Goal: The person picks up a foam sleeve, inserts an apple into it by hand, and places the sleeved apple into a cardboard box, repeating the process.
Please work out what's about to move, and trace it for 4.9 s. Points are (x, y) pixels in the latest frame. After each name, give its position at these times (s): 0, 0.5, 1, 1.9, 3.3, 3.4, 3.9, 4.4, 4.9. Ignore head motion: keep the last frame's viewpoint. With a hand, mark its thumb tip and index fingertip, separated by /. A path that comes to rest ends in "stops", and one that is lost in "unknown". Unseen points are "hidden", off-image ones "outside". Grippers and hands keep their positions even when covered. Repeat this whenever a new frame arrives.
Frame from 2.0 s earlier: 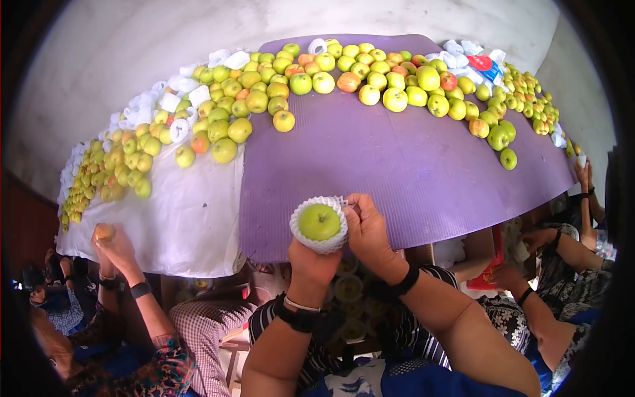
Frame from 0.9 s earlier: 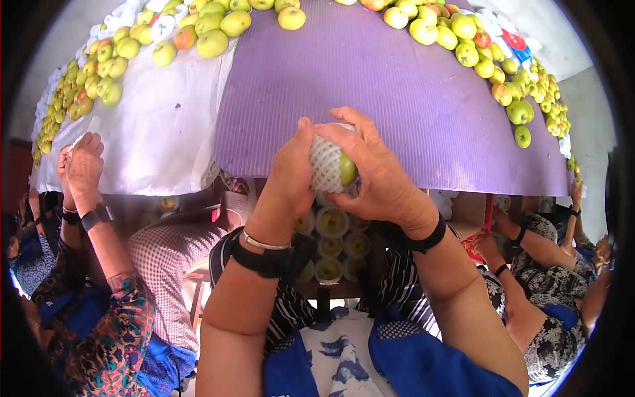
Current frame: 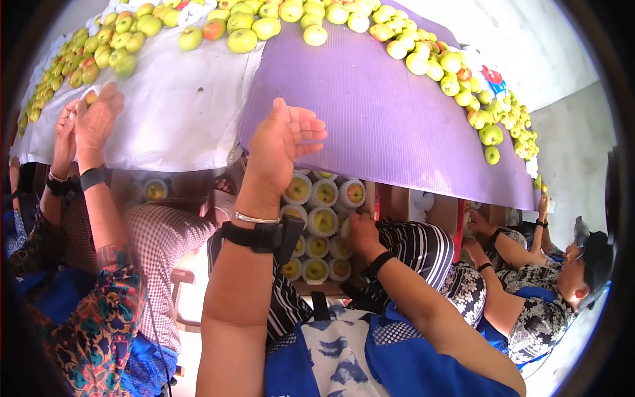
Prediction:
white foam net sleeve: hidden hidden hidden hidden hidden hidden (431, 212) (433, 156) (357, 113)
left hand: (273, 100)/(311, 116) (281, 100)/(316, 117) (285, 101)/(318, 120) (299, 102)/(326, 121) (355, 112)/(370, 134) (355, 111)/(370, 133) (352, 112)/(368, 132) (391, 151)/(396, 143) (358, 123)/(354, 104)
right hand: (346, 238)/(353, 218) (340, 232)/(348, 209) (344, 230)/(347, 211) (419, 223)/(419, 219) (396, 204)/(398, 202) (402, 209)/(404, 207) (439, 216)/(439, 211) (449, 158)/(446, 146) (376, 121)/(378, 108)

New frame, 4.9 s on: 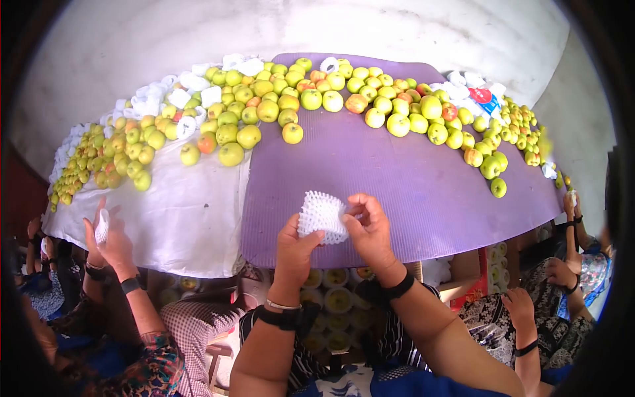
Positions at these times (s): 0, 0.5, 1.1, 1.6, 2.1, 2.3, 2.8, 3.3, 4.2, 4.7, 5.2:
white foam net sleeve: (323, 217) (328, 225) (356, 217) (319, 232) (320, 229) (322, 226) (318, 239) hidden hidden (338, 246) (307, 230)
left hand: (322, 231)/(319, 210) (321, 239)/(322, 221) (343, 242)/(330, 242) (312, 218)/(321, 209) (318, 224)/(328, 214) (324, 227)/(332, 214) (325, 230)/(326, 216) (336, 250)/(340, 267) (338, 273)/(334, 296) (322, 233)/(330, 228) (286, 223)/(291, 220)
right hand: (345, 218)/(345, 205) (339, 242)/(341, 224) (378, 213)/(380, 203) (352, 245)/(342, 234) (323, 263)/(326, 215) (324, 261)/(317, 238) (324, 267)/(315, 252) (311, 256)/(322, 254) (317, 261)/(328, 261) (328, 261)/(326, 254) (366, 221)/(367, 192)

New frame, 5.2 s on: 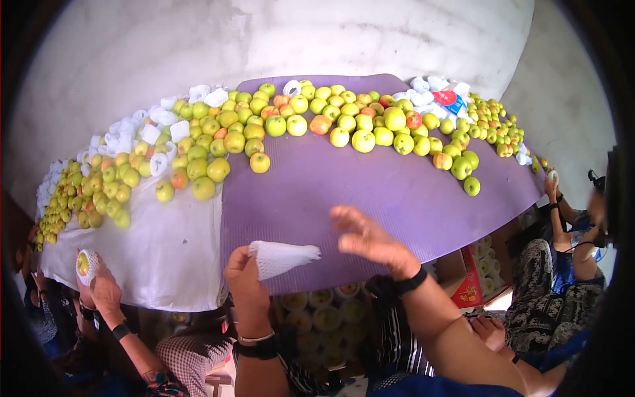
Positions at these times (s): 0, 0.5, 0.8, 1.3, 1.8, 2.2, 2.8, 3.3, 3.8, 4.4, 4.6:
white foam net sleeve: (281, 258) (275, 248) (275, 248) (261, 244) (268, 247) (284, 245) (295, 246) (293, 238) (300, 238) (307, 235) (302, 233)
yellow-green apple: (363, 141) (363, 141) (362, 142) (355, 158) (313, 243) (322, 251) (325, 244) (320, 251) (316, 251) (309, 248) (300, 244)
left hand: (260, 254)/(264, 250) (251, 247)/(253, 244) (252, 246)/(254, 245) (242, 245)/(244, 242) (260, 247)/(255, 246) (277, 244)/(271, 246) (300, 248)/(296, 246) (300, 252)/(298, 248) (312, 256)/(301, 245) (305, 256)/(290, 236) (300, 253)/(283, 236)
right hand: (336, 243)/(335, 214) (351, 155)/(358, 126) (352, 151)/(362, 130) (355, 161)/(362, 150) (342, 242)/(304, 230) (339, 263)/(315, 233) (339, 249)/(316, 231) (318, 266)/(316, 234) (314, 265)/(317, 230) (327, 240)/(324, 233) (327, 245)/(325, 240)

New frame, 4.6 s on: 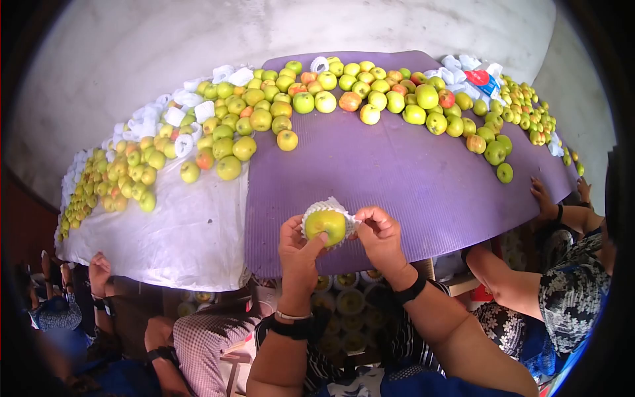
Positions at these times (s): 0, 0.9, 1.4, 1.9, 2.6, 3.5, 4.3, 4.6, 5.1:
white foam net sleeve: (328, 214) (325, 218) (323, 213) (318, 220) (333, 227) (319, 221) (328, 235) (347, 247) (344, 241)
yellow-green apple: (325, 226) (338, 227) (320, 226) (310, 227) (323, 232) (316, 226) (330, 236) (350, 246) (346, 236)
left hand: (326, 235)/(309, 217) (315, 240)/(314, 236) (313, 234)/(301, 213) (314, 232)/(302, 211) (321, 235)/(310, 217) (305, 235)/(301, 216) (311, 234)/(315, 214) (337, 244)/(336, 222) (318, 236)/(332, 216)
right hand: (354, 228)/(353, 223) (332, 244)/(339, 207) (336, 245)/(341, 209) (340, 244)/(340, 221) (351, 221)/(349, 213) (319, 241)/(317, 237) (346, 229)/(346, 213) (352, 221)/(351, 215) (360, 207)/(354, 217)

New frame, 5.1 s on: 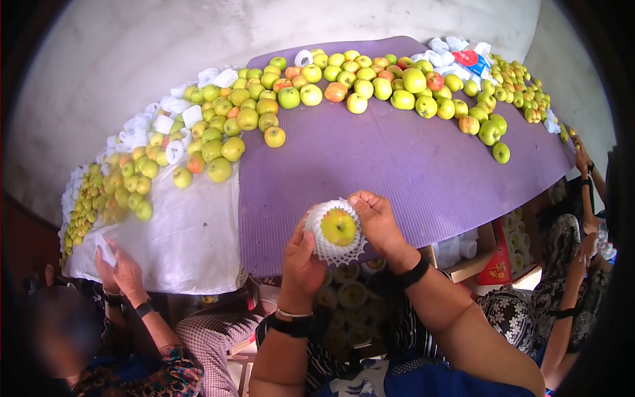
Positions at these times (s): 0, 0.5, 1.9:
white foam net sleeve: (335, 234) (330, 240) (309, 224)
yellow-green apple: (337, 229) (330, 239) (308, 218)
left hand: (307, 231)/(322, 210) (296, 226)/(321, 217) (282, 227)/(299, 208)
right hand: (350, 199)/(345, 209) (344, 204)/(340, 214) (336, 223)/(338, 194)

